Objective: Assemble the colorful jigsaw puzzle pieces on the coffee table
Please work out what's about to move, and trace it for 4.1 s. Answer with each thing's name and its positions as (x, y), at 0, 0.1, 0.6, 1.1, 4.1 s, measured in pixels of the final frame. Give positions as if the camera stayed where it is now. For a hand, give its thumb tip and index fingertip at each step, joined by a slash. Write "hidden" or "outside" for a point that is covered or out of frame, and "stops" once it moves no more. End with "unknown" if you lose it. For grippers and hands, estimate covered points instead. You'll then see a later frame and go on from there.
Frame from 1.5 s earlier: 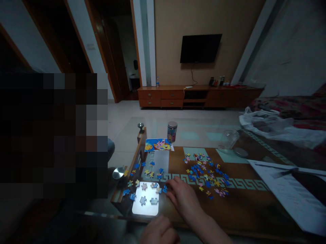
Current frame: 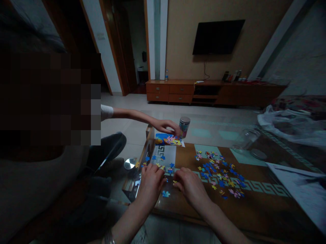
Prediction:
yellow and blue puzzle piece: (175, 182) hidden hidden hidden (179, 204)
left hand: (163, 178)/(165, 177) (163, 180)/(164, 178) (159, 180)/(164, 180) (158, 180)/(163, 179) (209, 137)/(213, 136)
right hand: (177, 183)/(175, 181) (176, 184)/(175, 182) (175, 184)/(174, 182) (175, 184)/(174, 183) (180, 208)/(185, 206)

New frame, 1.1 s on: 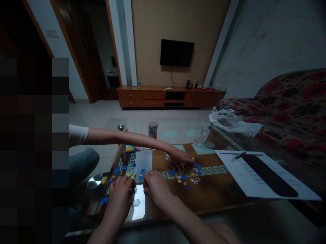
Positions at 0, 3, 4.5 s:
left hand: (128, 189)/(135, 187) (169, 138)/(173, 137) (148, 210)/(143, 204)
right hand: (146, 189)/(145, 188) (146, 211)/(151, 207) (143, 209)/(150, 208)

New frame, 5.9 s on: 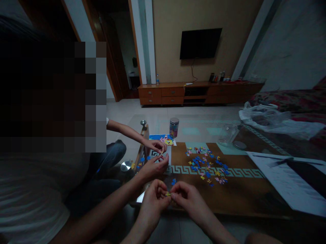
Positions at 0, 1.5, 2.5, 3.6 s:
yellow and blue puzzle piece: (168, 195) (168, 193) (172, 170) (171, 166)
right hand: (170, 195)/(172, 196) (172, 194)/(171, 195) (175, 171)/(172, 172) (173, 175)/(171, 175)

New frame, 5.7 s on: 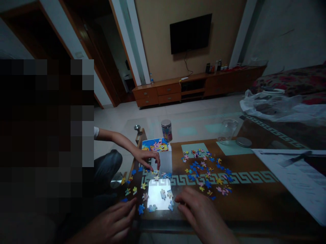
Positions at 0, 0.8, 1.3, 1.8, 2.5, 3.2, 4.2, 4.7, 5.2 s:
right hand: (182, 206)/(176, 207) (178, 202)/(175, 205) (177, 200)/(174, 203) (177, 189)/(173, 193) (171, 184)/(167, 188) (178, 174)/(173, 177) (178, 173)/(175, 177) (180, 176)/(176, 179) (179, 178)/(176, 181)

